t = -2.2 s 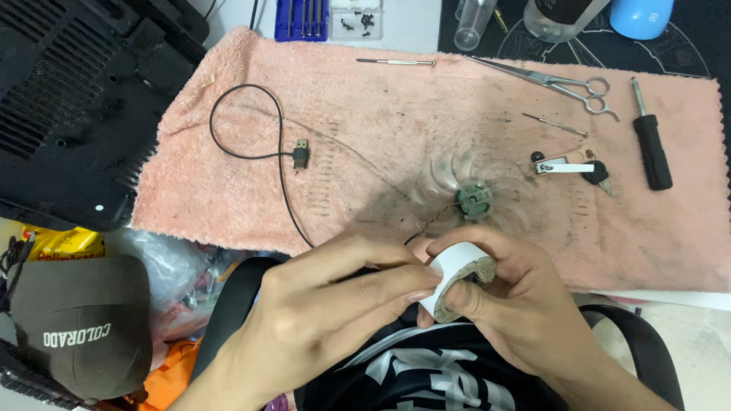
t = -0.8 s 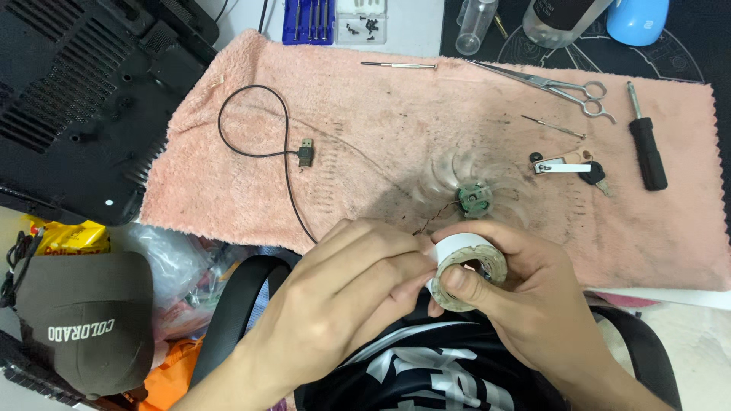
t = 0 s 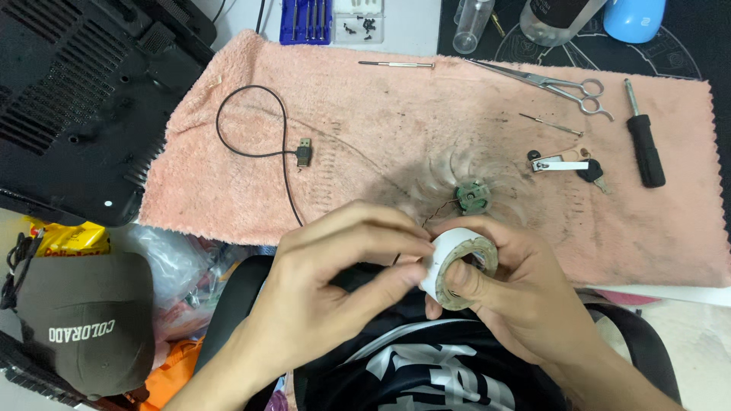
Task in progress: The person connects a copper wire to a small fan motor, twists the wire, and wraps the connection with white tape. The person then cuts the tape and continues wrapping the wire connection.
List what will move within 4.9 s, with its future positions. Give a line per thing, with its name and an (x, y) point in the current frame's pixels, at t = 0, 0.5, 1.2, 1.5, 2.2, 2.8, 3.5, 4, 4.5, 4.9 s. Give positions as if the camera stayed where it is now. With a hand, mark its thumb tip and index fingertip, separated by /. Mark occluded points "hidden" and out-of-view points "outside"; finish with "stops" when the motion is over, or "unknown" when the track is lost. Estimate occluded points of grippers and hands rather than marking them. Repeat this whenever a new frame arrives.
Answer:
white tape roll: (460, 268) (456, 272) (466, 276) (462, 274) (461, 277) (462, 268) (469, 268) (459, 270) (494, 261) (481, 262)
left hand: (422, 274)/(430, 254) (424, 277)/(424, 258) (429, 282)/(427, 265) (430, 277)/(417, 271) (418, 284)/(432, 268) (421, 255)/(429, 250) (423, 263)/(425, 255) (410, 249)/(412, 238) (443, 269)/(441, 237) (428, 251)/(439, 242)
right hand: (446, 273)/(427, 239) (436, 276)/(423, 249) (435, 276)/(430, 250) (434, 275)/(429, 254) (445, 282)/(432, 251) (450, 273)/(434, 248) (441, 276)/(438, 248) (441, 280)/(435, 265) (489, 242)/(472, 233) (517, 235)/(466, 239)

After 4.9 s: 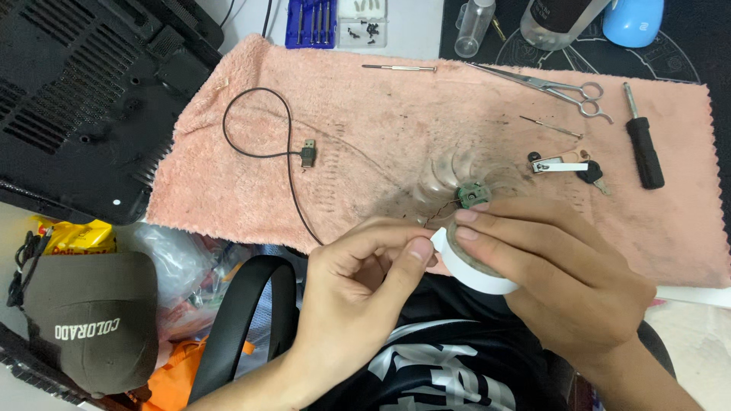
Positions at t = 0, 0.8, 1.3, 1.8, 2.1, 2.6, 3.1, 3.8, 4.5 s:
white tape roll: (477, 258) (464, 230) (440, 125) (362, 100) (380, 89) (378, 99) (386, 114) (383, 111) (386, 119)
silver scissors: (545, 86) (545, 86) (545, 86) (545, 86) (547, 88) (534, 84) (533, 80) (535, 80) (471, 104)
left hand: (426, 248)/(437, 239) (406, 209)/(411, 211) (371, 98)/(378, 103) (342, 51)/(341, 51) (362, 42)/(365, 40) (366, 56)/(370, 56) (386, 72)/(385, 80) (379, 67)/(376, 74) (384, 72)/(385, 78)
right hand: (513, 232)/(463, 236) (493, 215)/(456, 203) (415, 128)/(417, 102) (617, 98)/(606, 82) (594, 101)/(592, 88) (588, 109)/(582, 87) (589, 97)/(563, 84) (606, 85)/(583, 88) (542, 122)/(518, 110)

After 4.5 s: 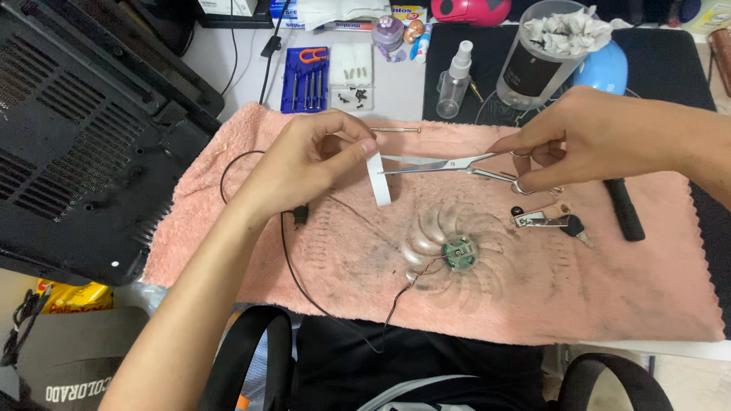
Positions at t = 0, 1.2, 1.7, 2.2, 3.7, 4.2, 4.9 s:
silver scissors: (459, 164) (503, 147) (505, 148) (517, 148) stops
small piece of white tape: hidden (393, 159) (429, 228) (478, 249) (513, 227) (473, 296) (467, 289)
black USB cable: (282, 217) (282, 217) (282, 217) (282, 217) (282, 217) (292, 211) (299, 212)
left hand: (374, 147)/(376, 150) (396, 191)/(388, 155) (417, 250)/(421, 222) (459, 274)/(474, 241) (453, 266)/(446, 208) (451, 276)/(433, 234) (462, 304)/(453, 262)
right hand: (527, 183)/(504, 170) (557, 149)/(534, 141) (522, 162)/(524, 164) (489, 249)/(485, 249) (489, 280)/(523, 230) (485, 303)/(484, 301) (476, 300)/(478, 297)

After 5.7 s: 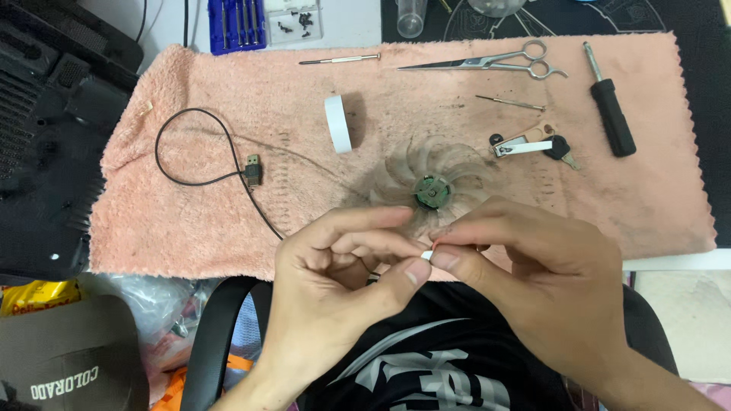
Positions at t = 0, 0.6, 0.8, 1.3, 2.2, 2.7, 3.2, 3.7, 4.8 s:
small piece of white tape: (427, 256) (443, 270) (445, 269) (425, 263) (420, 265) (427, 257) (420, 248) (409, 240) (410, 234)
left hand: (422, 272)/(409, 218) (434, 283)/(430, 264) (436, 279)/(438, 262) (421, 270)/(418, 259) (427, 278)/(421, 270) (405, 266)/(406, 255) (405, 268)/(408, 249) (399, 256)/(406, 235) (396, 250)/(400, 236)
right hand: (433, 253)/(437, 243) (454, 272)/(454, 263) (457, 271)/(452, 261) (438, 252)/(454, 238) (434, 257)/(436, 257) (428, 252)/(441, 233) (431, 244)/(436, 242) (424, 243)/(423, 230) (426, 237)/(424, 224)

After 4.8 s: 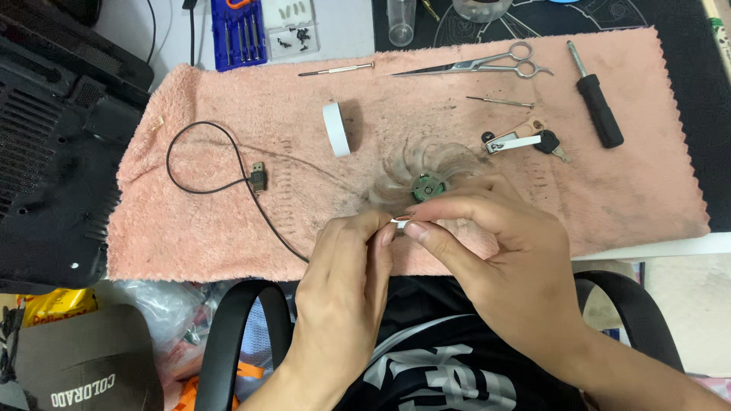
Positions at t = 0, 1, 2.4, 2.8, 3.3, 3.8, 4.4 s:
small piece of white tape: (400, 224) (403, 227) (414, 234) (410, 236) (425, 234) (418, 241) (428, 234)
black USB cable: (247, 179) (236, 182) (230, 189) (230, 189) (231, 188) (231, 187) (238, 183)
left hand: (387, 239)/(390, 226) (400, 246)/(400, 228) (400, 255)/(407, 228) (406, 254)/(409, 232) (407, 273)/(419, 266) (428, 267)/(420, 230) (413, 245)/(420, 244)
right hand: (415, 226)/(413, 214) (415, 220)/(413, 217) (419, 231)/(424, 196) (427, 232)/(424, 213) (433, 233)/(452, 163) (435, 230)/(427, 214) (447, 218)/(447, 229)

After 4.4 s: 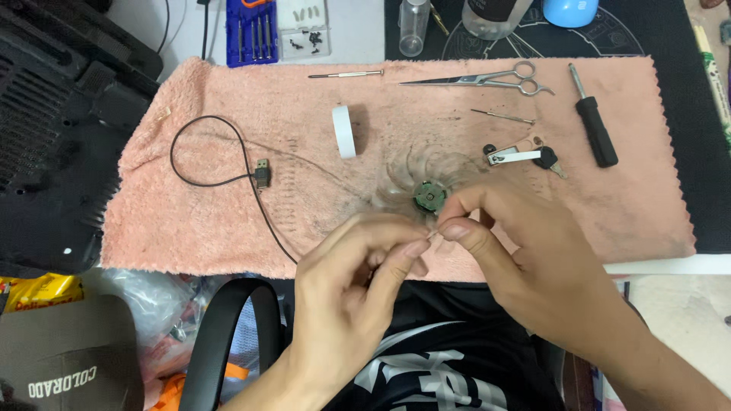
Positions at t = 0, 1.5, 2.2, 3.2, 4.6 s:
small piece of white tape: (432, 236) (410, 250) (426, 263) (402, 231) hidden
black USB cable: (250, 175) (241, 177) (242, 176) (236, 173) (239, 165)
left hand: (418, 245)/(424, 244) (411, 267)/(424, 265) (450, 319)/(420, 253) (395, 257)/(393, 230) (401, 214)/(417, 223)
right hand: (450, 222)/(449, 233) (439, 237)/(432, 245) (445, 230)/(440, 240) (454, 210)/(441, 178) (435, 219)/(429, 202)

